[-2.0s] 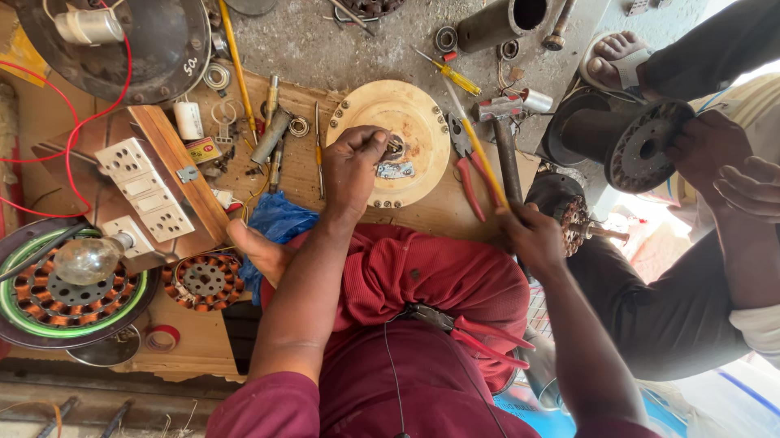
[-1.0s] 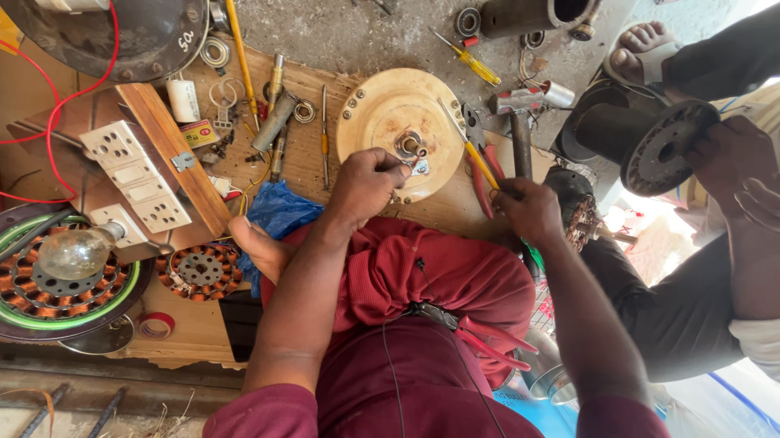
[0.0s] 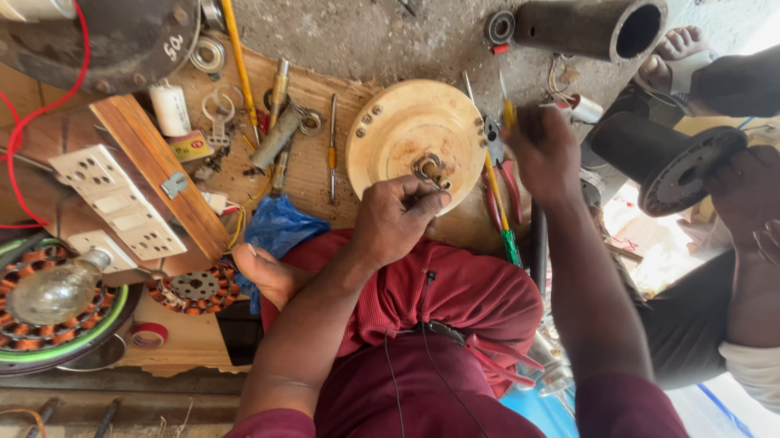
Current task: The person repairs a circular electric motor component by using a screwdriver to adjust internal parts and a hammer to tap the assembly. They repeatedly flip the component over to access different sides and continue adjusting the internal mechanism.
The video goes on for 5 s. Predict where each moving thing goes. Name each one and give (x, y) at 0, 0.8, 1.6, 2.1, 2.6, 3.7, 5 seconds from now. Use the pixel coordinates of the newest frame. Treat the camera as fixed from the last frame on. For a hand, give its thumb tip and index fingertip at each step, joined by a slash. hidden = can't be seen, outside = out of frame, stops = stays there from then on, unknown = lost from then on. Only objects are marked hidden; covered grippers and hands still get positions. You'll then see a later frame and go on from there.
cream round motor housing: (416, 147) (440, 182) (441, 213) (419, 178) (433, 188) (385, 164) (380, 168)
small yellow screwdriver: (508, 109) (468, 215) (424, 213) (432, 236) (439, 297) (426, 257) (420, 266)
left hand: (447, 198)/(444, 201) (422, 239)/(411, 223) (433, 202)/(434, 190) (441, 149)/(434, 189) (483, 231)/(478, 243) (424, 179)/(401, 201) (419, 199)/(398, 206)
right hand: (507, 132)/(517, 116) (474, 240)/(463, 215) (448, 225)/(447, 219) (480, 223)/(461, 217) (408, 144)/(416, 109) (505, 199)/(515, 196) (737, 157)/(714, 115)

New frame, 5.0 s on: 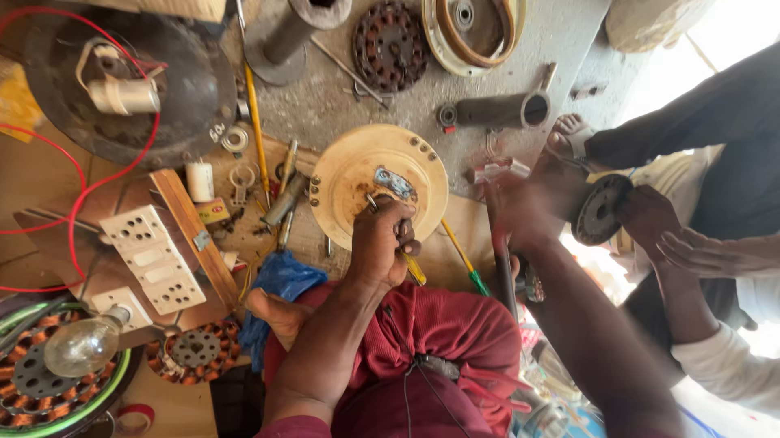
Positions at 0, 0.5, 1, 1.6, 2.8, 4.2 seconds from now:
cream round motor housing: (379, 189) (374, 193) (426, 231) (380, 197) (386, 202) (395, 185)
small yellow screwdriver: (412, 265) (415, 261) (436, 325) (417, 278) (423, 264) hidden
red-handled pliers: hidden (463, 225) (472, 230) (486, 238) stops
left hand: (408, 209)/(394, 215) (407, 206)/(396, 214) (471, 259)/(472, 269) (417, 212)/(403, 225) (426, 200)/(418, 208) (401, 221)/(367, 192)
right hand: (596, 161)/(581, 140) (461, 246)/(472, 220) (458, 161)/(470, 154) (493, 288)/(486, 286) (448, 218)/(436, 208) (431, 239)/(426, 227)

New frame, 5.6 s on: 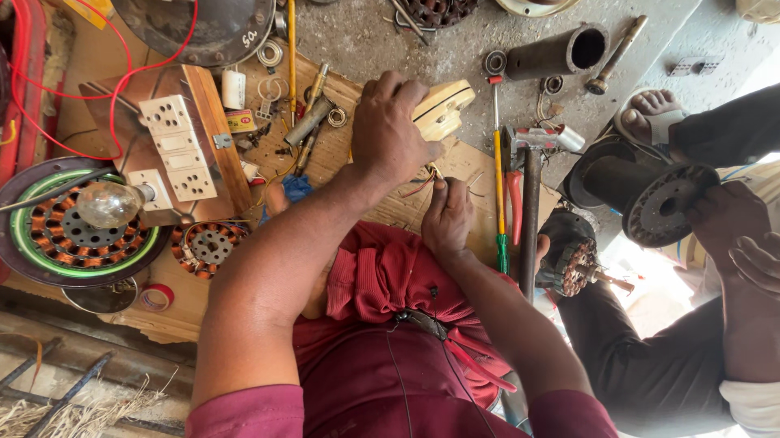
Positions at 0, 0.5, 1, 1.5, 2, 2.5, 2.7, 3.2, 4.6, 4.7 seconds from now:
cream round motor housing: (429, 116) (427, 115) (429, 117) (425, 114) (418, 154) (427, 145) (427, 142) (454, 129) (439, 137) (445, 130)
left hand: (434, 144)/(421, 97) (431, 145)/(416, 93) (430, 149)/(417, 97) (426, 152)/(412, 86) (411, 185)/(398, 169) (376, 143)/(360, 130) (405, 140)/(390, 118) (415, 142)/(398, 119) (416, 148)/(403, 134) (423, 130)/(410, 107)
right hand: (443, 181)/(441, 185) (460, 181)/(432, 196) (445, 179)/(435, 190) (451, 169)/(420, 182) (432, 154)/(430, 153) (472, 162)/(496, 150) (462, 162)/(480, 156) (497, 146)/(508, 119) (469, 145)/(473, 136) (481, 138)/(492, 124)

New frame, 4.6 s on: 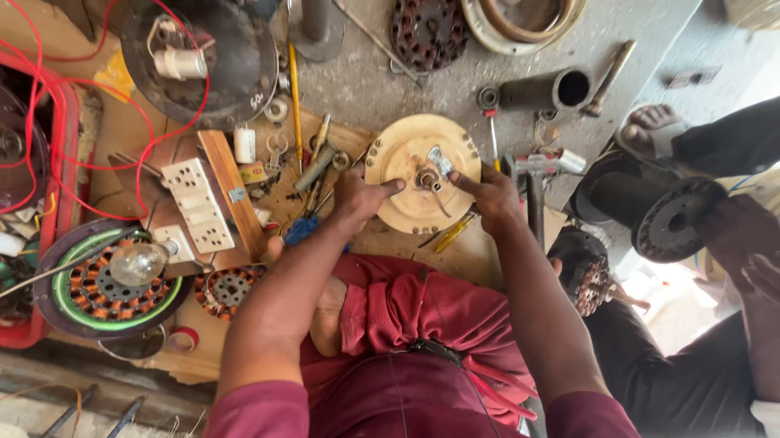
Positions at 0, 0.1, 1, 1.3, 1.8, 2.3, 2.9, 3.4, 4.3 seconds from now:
cream round motor housing: (423, 174) (426, 168) (431, 170) (418, 164) (399, 175) (456, 204) (397, 159) (427, 191) (438, 206)
left hand: (402, 186)/(390, 175) (404, 170)/(391, 151) (403, 169)/(392, 152) (399, 180)/(386, 164) (455, 185)/(425, 162) (457, 183)/(450, 191) (425, 170)/(411, 180) (426, 178)/(409, 175) (401, 173)/(407, 158)
right hand: (451, 179)/(455, 170) (460, 172)/(470, 158) (473, 179)/(476, 167) (468, 217)/(458, 183) (442, 214)/(421, 206) (416, 165)/(426, 152) (456, 271)/(460, 259) (433, 212)/(455, 187) (418, 220)/(473, 172)

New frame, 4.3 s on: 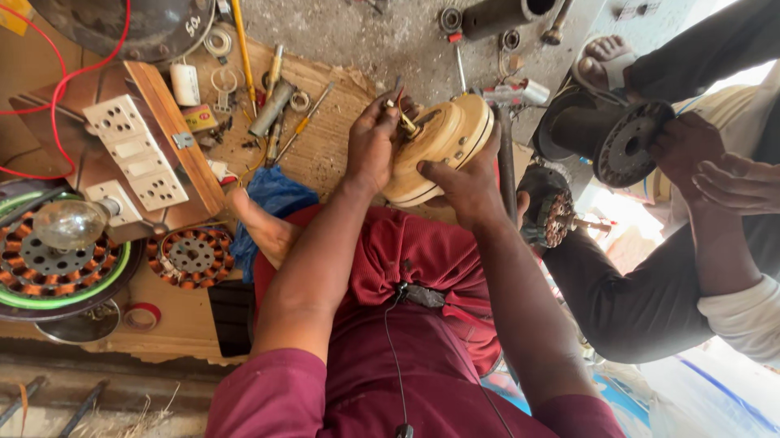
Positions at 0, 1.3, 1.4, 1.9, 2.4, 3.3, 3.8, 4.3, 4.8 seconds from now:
cream round motor housing: (440, 148) (438, 156) (438, 153) (431, 153) (424, 166) (388, 130) (388, 123) (377, 129) (413, 135)
long yellow screwdriver with green handle: (462, 75) (462, 75) (462, 75) (462, 75) (462, 75) (462, 75) (496, 138) (542, 189) (590, 235)
left hand: (396, 111)/(402, 94) (411, 105)/(392, 111) (411, 106)/(394, 108) (405, 113)/(403, 107) (404, 96)/(409, 105) (413, 119)/(399, 135) (441, 149)/(429, 119) (359, 139)/(335, 124) (401, 150)/(373, 109)
right hand: (424, 164)/(482, 109) (412, 175)/(469, 120) (414, 174)/(463, 125) (402, 174)/(436, 137) (392, 189)/(467, 144) (482, 206)/(492, 187) (493, 213)/(507, 198) (553, 253)/(556, 235) (623, 280)/(640, 254)

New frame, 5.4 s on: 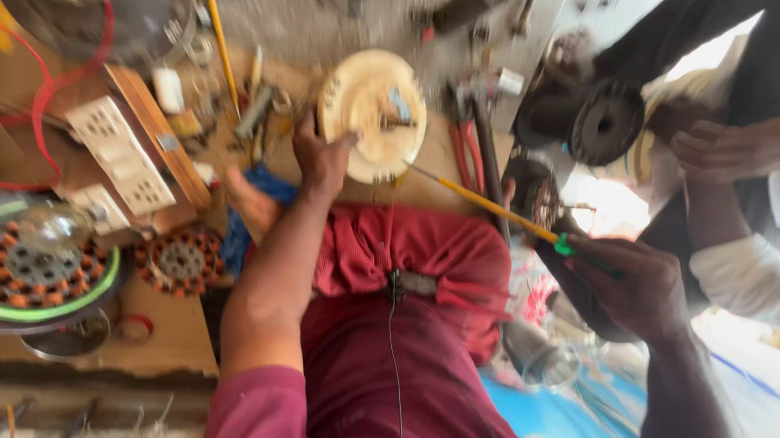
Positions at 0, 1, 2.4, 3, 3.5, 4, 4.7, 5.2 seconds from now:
cream round motor housing: (372, 117) (373, 120) (382, 145) (354, 117) (352, 118) (357, 116) (356, 104) (355, 99)
long yellow screwdriver with green handle: (497, 211) (465, 212) (605, 281) (545, 269) (527, 271) (497, 257) (475, 238) (462, 227)
left hand: (359, 143)/(338, 114) (360, 135)/(334, 106) (380, 143)/(355, 118) (360, 124)/(330, 84) (357, 126)/(319, 75) (361, 129)/(326, 79) (357, 119)/(316, 63) (359, 113)/(314, 50)
right hand: (574, 268)/(576, 243) (549, 266)/(545, 242) (549, 296)/(520, 278) (503, 286)/(499, 276) (482, 286)/(484, 273) (487, 311)/(472, 257) (495, 300)/(482, 259) (497, 297)/(480, 257)

